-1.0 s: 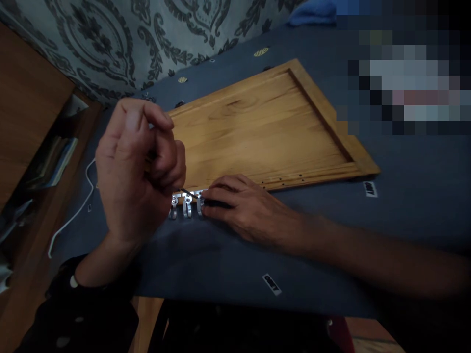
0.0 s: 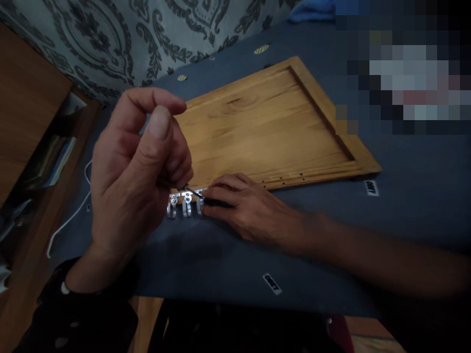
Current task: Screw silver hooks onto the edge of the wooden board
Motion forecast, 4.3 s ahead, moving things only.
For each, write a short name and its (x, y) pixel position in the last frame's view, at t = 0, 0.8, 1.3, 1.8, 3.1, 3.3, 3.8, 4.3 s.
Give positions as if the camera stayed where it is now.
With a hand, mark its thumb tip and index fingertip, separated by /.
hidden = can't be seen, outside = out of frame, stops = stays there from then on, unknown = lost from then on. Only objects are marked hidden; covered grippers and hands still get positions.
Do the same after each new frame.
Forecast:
yellow and black screwdriver: (177, 185) (193, 190) (168, 177) (164, 183) (135, 177) (147, 184) (162, 183) (168, 182)
left hand: (167, 100)/(191, 111) (191, 87)/(209, 128) (178, 116)/(199, 149) (175, 191)/(179, 156) (145, 172)/(123, 150) (165, 191)/(155, 167) (176, 191)/(174, 173) (180, 191)/(180, 174)

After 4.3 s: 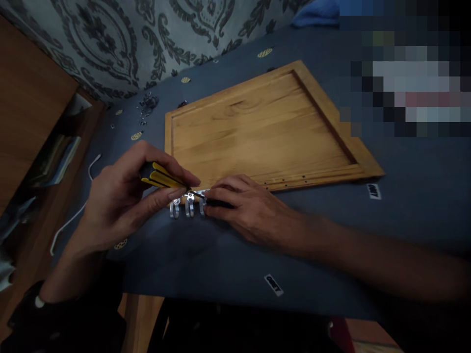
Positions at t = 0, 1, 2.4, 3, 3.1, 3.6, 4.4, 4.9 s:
yellow and black screwdriver: (174, 182) hidden (242, 148) (234, 144) stops
silver metal hook: hidden hidden hidden hidden hidden hidden (141, 112) (160, 130)
right hand: (214, 212)/(201, 212) (222, 203)/(202, 206) (253, 156)/(233, 133) (247, 155)/(232, 145) (247, 156)/(232, 145) (246, 156)/(232, 148) (245, 157)/(231, 150) (239, 160)/(226, 149)

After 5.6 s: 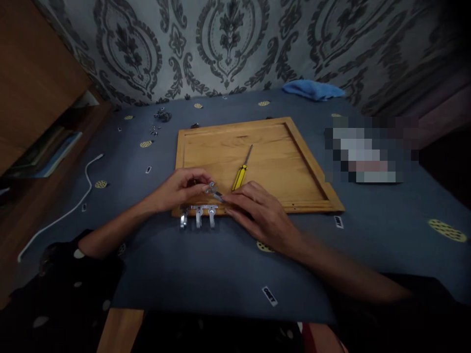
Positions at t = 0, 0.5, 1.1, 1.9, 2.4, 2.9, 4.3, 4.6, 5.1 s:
silver metal hook: (214, 192) (223, 216) (227, 215) stops
left hand: (212, 189)/(212, 187) (220, 197)/(224, 196) (227, 236)/(231, 195) (224, 228)/(229, 191) (222, 230)/(224, 191) stops
right hand: (228, 207)/(221, 202) (224, 227)/(231, 238) (220, 227)/(229, 236) (244, 221)/(234, 221) (239, 226)/(225, 220) (241, 226)/(225, 224) (242, 225)/(228, 224) stops

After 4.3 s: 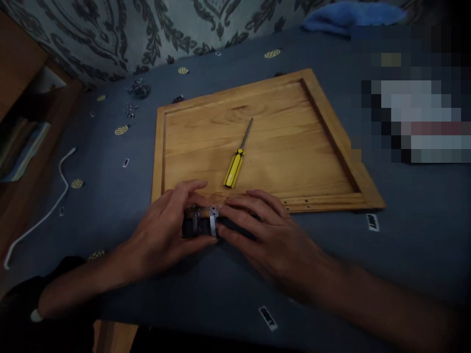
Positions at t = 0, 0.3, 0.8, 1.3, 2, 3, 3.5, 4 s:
left hand: (210, 234)/(208, 187) (212, 234)/(209, 187) (213, 235)/(209, 189) (211, 234)/(210, 190) (155, 155)/(149, 147) (141, 124)/(135, 116) stops
right hand: (229, 236)/(216, 228) (228, 235)/(214, 228) (227, 235)/(216, 230) (228, 234)/(217, 228) (226, 233)/(214, 229) (228, 225)/(211, 230) (233, 227)/(207, 231) (231, 231)/(213, 233)

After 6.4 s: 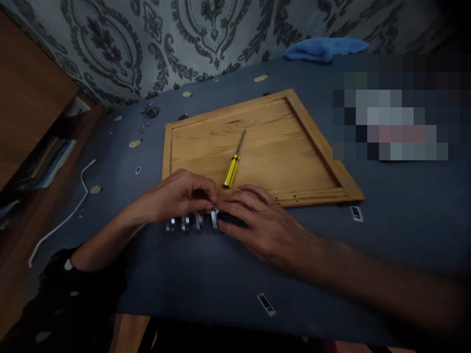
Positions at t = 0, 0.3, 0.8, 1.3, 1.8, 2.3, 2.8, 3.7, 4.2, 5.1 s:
left hand: (213, 206)/(214, 208) (213, 205)/(215, 207) (216, 205)/(214, 208) (215, 203)/(214, 202) (213, 235)/(214, 192) (206, 208)/(206, 210) (205, 210)/(204, 211) (211, 203)/(207, 206) (214, 202)/(210, 203) (217, 229)/(217, 188)

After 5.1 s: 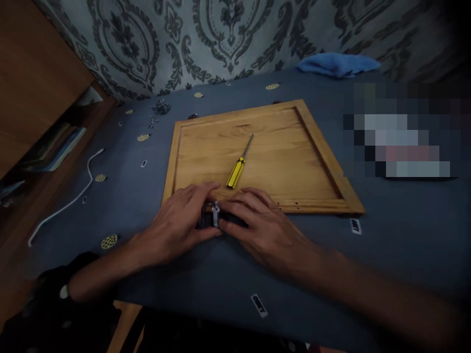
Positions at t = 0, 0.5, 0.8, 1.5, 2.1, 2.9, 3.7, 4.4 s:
yellow and black screwdriver: (240, 163) (240, 163) (240, 163) (239, 167) (243, 160) (236, 168) (228, 169) (226, 173)
left hand: (216, 227)/(221, 187) (218, 228)/(218, 190) (218, 228)/(217, 191) (217, 229)/(216, 193) (217, 228)/(215, 191) (218, 228)/(216, 189) (218, 228)/(216, 191) (218, 229)/(213, 199)
right hand: (223, 226)/(217, 224) (224, 227)/(215, 224) (226, 225)/(216, 223) (245, 178)/(231, 175) (221, 164)/(242, 157) (220, 174)/(232, 166) (207, 177)/(227, 171) (195, 186)/(209, 169)

